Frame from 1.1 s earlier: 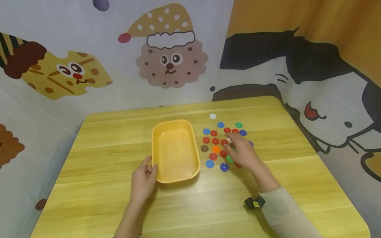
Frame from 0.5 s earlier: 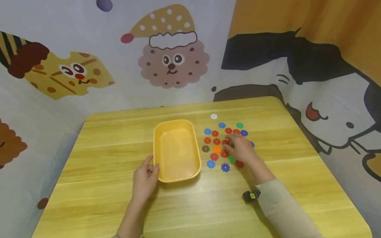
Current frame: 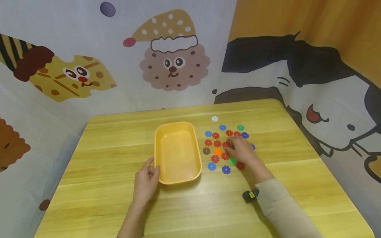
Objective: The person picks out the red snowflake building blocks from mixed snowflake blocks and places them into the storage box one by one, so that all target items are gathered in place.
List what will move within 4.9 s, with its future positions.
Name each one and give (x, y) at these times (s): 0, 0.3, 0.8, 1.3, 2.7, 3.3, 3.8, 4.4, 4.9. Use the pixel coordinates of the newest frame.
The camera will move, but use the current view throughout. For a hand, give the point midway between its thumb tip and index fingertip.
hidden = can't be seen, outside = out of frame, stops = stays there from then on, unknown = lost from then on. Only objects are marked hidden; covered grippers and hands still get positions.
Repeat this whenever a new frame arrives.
red snowflake block: (226, 145) (226, 145) (226, 144) (227, 144) (211, 134) (194, 134) (186, 134) (179, 133) (175, 136)
right hand: (226, 147) (227, 147) (227, 146) (224, 146) (208, 135) (192, 135) (184, 135) (177, 134) (173, 137)

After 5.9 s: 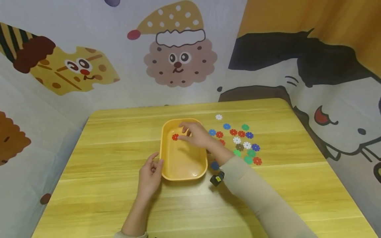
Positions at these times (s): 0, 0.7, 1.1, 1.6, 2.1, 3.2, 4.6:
red snowflake block: (218, 158) (218, 158) (218, 158) (218, 158) (218, 158) (220, 155) (210, 139)
right hand: (179, 132) (200, 133) (209, 142) (214, 154) (218, 160) (218, 158) (208, 141)

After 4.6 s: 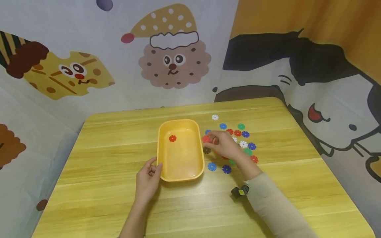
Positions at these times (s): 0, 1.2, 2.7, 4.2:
red snowflake block: (206, 139) (186, 136) (173, 144) (173, 147)
right hand: (205, 141) (185, 138) (173, 148) (188, 136)

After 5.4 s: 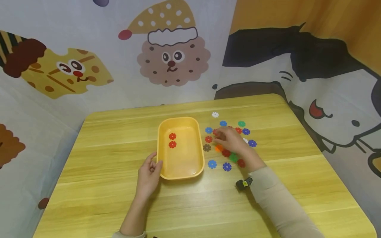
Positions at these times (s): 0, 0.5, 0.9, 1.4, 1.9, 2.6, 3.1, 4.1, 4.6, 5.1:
red snowflake block: (217, 140) (218, 140) (218, 140) (219, 140) (216, 135) (202, 133) (191, 136) (178, 140) (172, 146) (172, 152)
right hand: (214, 138) (217, 141) (218, 141) (218, 141) (214, 137) (200, 135) (190, 138) (175, 143) (170, 149) (172, 154)

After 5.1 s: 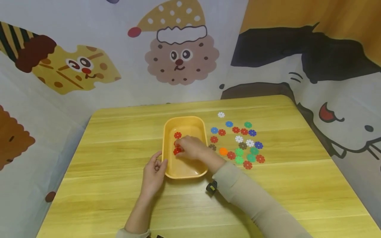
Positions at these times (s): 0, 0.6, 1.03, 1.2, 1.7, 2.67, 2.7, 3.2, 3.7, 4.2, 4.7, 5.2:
red snowflake block: (214, 139) (214, 139) (214, 139) (214, 139) (214, 139) (216, 139) (216, 139) (216, 139) (218, 139) (214, 132) (203, 133) (192, 138)
right hand: (177, 153) (177, 145) (191, 133) (198, 129) (212, 131) (216, 141) (216, 141) (217, 141) (217, 141) (212, 133) (201, 135) (191, 140)

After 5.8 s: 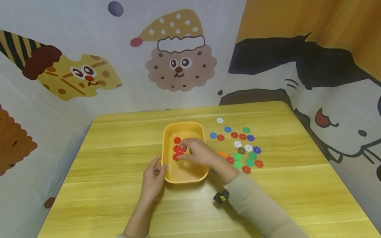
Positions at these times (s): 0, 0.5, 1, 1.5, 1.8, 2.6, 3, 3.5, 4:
red snowflake block: (180, 151) (177, 164) stops
right hand: (179, 153) (176, 167) (176, 160) (188, 147) (198, 145) (212, 145) (216, 148) (221, 152) (225, 157)

